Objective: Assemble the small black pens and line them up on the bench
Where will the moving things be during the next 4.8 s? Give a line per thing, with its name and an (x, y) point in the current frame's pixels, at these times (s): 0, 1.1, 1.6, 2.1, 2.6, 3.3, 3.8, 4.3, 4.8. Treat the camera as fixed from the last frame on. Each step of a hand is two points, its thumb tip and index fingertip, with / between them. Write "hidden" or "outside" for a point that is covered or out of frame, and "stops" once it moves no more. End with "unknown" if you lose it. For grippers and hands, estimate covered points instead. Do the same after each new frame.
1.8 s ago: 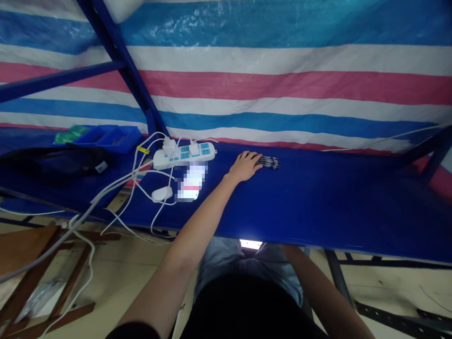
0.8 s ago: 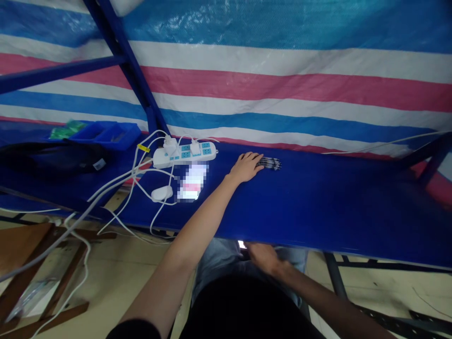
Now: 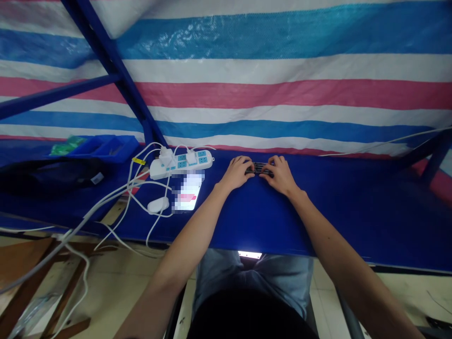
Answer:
left hand: (254, 174)/(253, 171) (257, 164)/(254, 174) (259, 167)/(258, 168) (258, 167)/(256, 169) (250, 160)/(250, 164) (257, 165)/(256, 171) (260, 168)/(261, 170) stops
right hand: (260, 174)/(262, 172) (266, 172)/(260, 172) (267, 171)/(263, 170) (267, 171)/(261, 169) (275, 167)/(271, 165) (268, 171)/(265, 171) (267, 172)/(264, 173) (269, 170)/(268, 170) (269, 170)/(267, 170)

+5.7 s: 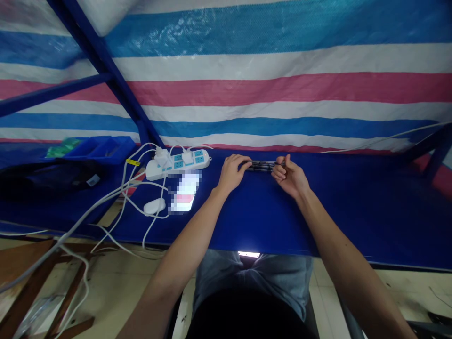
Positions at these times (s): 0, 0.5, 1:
right hand: (287, 152)/(279, 163) (275, 152)/(271, 154) (264, 158)/(263, 156)

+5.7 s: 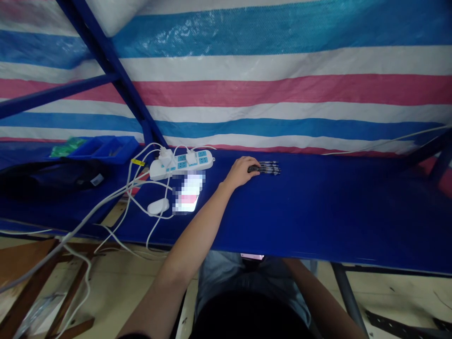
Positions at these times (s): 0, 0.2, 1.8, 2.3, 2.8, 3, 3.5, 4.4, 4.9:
left hand: (260, 173)/(261, 168) (260, 173)/(259, 170) (250, 158)/(251, 158) (250, 158)/(251, 158) (250, 157)/(251, 157) (251, 159)/(252, 158) (251, 157)/(253, 158) (256, 160)/(254, 165) (255, 160)/(256, 162)

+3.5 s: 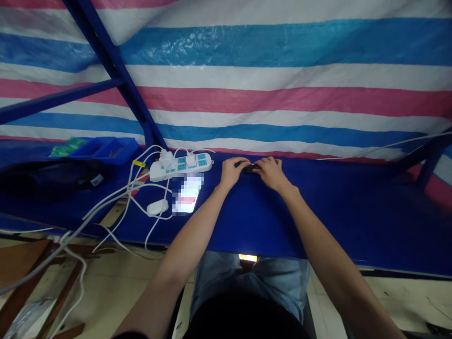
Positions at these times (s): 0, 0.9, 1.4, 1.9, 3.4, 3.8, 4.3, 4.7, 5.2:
small black pen: (254, 165) (257, 167) (257, 167) (258, 166) (259, 167) (258, 167) (261, 164) (263, 164) (261, 159)
left hand: (249, 161)/(251, 162) (254, 164)/(252, 168) (253, 163)/(254, 165) (254, 165)/(254, 164) (255, 165)/(255, 165) (256, 168)/(255, 168) (251, 162)/(251, 162) (251, 162)/(250, 162) (249, 158)/(249, 157)
right hand: (256, 167)/(254, 165) (262, 169)/(258, 167) (262, 170)/(257, 168) (264, 169)/(259, 167) (264, 169)/(262, 169) (265, 169)/(262, 173) (286, 154)/(268, 162) (287, 154)/(271, 165) (273, 159)/(273, 159)

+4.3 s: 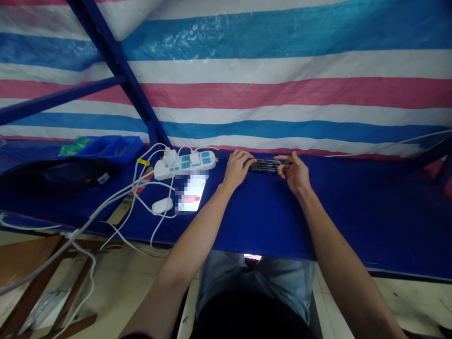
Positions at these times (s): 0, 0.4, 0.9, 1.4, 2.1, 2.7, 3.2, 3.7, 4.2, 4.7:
small black pen: (266, 161) (268, 161) (267, 156) (265, 161) hidden hidden (264, 170) stops
bunch of small black pens: (265, 168) (265, 168) (265, 168) (265, 167) (264, 180) (263, 193) stops
left hand: (256, 159)/(255, 160) (256, 159)/(255, 159) (253, 156)/(254, 154) (257, 161)/(257, 156) (265, 187)/(264, 173) (265, 204)/(264, 177) (260, 172)/(261, 171) (259, 166)/(256, 171) stops
right hand: (293, 151)/(274, 160) (294, 151)/(277, 162) (279, 156)/(278, 156) (275, 158)/(273, 158) (264, 186)/(263, 175) (268, 203)/(268, 199) (273, 174)/(267, 174) (270, 170)/(265, 169) stops

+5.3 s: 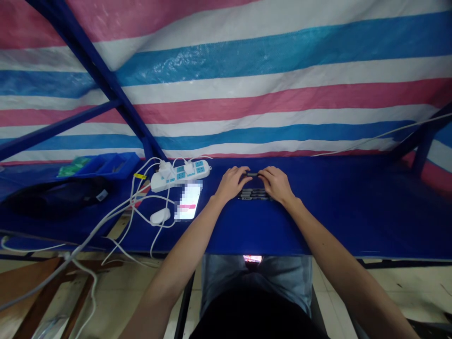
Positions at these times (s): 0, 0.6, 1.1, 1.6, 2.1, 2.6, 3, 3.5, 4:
right hand: (261, 176)/(256, 174) (269, 171)/(265, 171) (258, 178)/(256, 178) (262, 175)/(260, 174) (261, 175)/(259, 175) (262, 175)/(259, 176) (262, 175)/(260, 175) (263, 174)/(261, 177) (259, 176)/(261, 178)

